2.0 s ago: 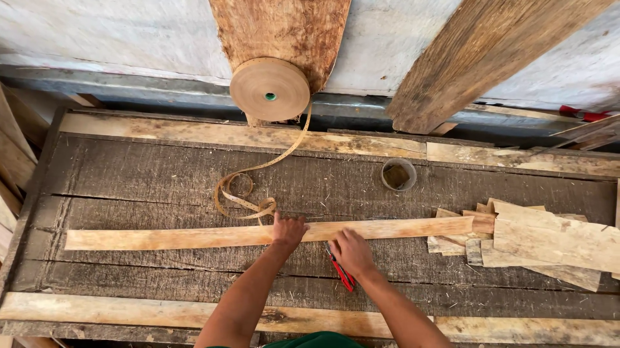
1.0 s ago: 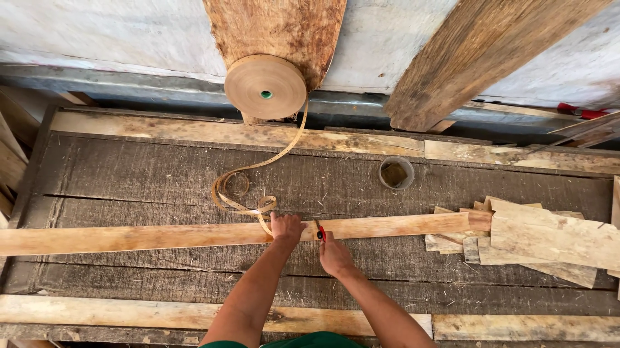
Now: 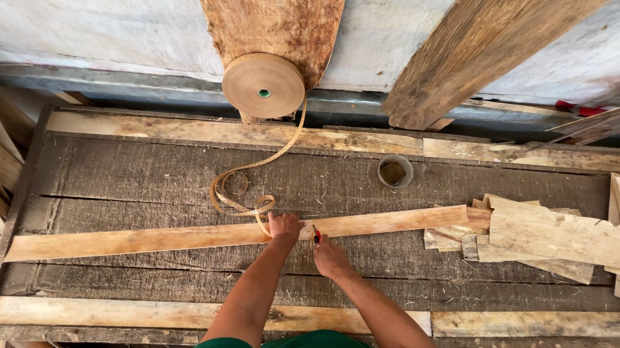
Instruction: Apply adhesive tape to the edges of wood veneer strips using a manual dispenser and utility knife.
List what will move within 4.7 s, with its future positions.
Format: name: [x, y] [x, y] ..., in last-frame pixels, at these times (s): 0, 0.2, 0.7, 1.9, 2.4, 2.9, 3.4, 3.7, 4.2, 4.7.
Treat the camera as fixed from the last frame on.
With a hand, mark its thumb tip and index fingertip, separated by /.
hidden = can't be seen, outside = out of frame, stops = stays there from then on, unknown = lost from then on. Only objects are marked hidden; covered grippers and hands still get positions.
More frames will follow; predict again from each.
long wood veneer strip: [252, 234] [252, 234] [253, 235] [255, 235] [265, 237] [275, 233] [275, 231] [280, 233] [276, 230] [275, 224]
red utility knife: [317, 238] [318, 248] [320, 237] [324, 256] [327, 252] [340, 258] stops
left hand: [305, 224]/[293, 226] [305, 223]/[292, 229] [305, 225]/[294, 226] [305, 226]/[294, 229] [307, 227]/[299, 221] [316, 225]/[303, 231] [320, 222]/[306, 227] [321, 226]/[304, 229] [323, 223]/[306, 229] [327, 216]/[311, 222]
right hand: [316, 246]/[323, 241] [319, 259]/[326, 248] [321, 245]/[330, 235] [326, 264]/[330, 255] [330, 256]/[337, 247] [328, 222]/[340, 225] [330, 223]/[342, 227] [327, 227]/[340, 228] [330, 225]/[343, 233] [333, 215]/[345, 227]

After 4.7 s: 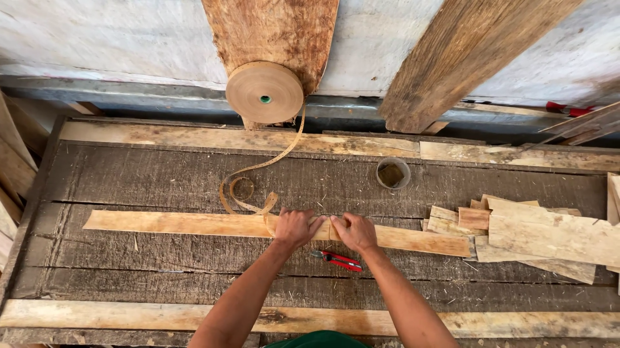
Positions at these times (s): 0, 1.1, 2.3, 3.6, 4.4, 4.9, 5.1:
long wood veneer strip: [275, 227] [273, 226] [275, 230] [273, 235] [266, 235] stops
red utility knife: [340, 261] [340, 261] [340, 261] [336, 238] [330, 239] stops
left hand: [325, 218]/[310, 225] [324, 214]/[307, 221] [307, 237]/[304, 232] [307, 236]/[309, 212] [303, 240]/[321, 217] stops
right hand: [332, 218]/[344, 230] [332, 213]/[342, 229] [340, 241]/[342, 239] [338, 249]/[342, 234] [332, 251]/[336, 230] stops

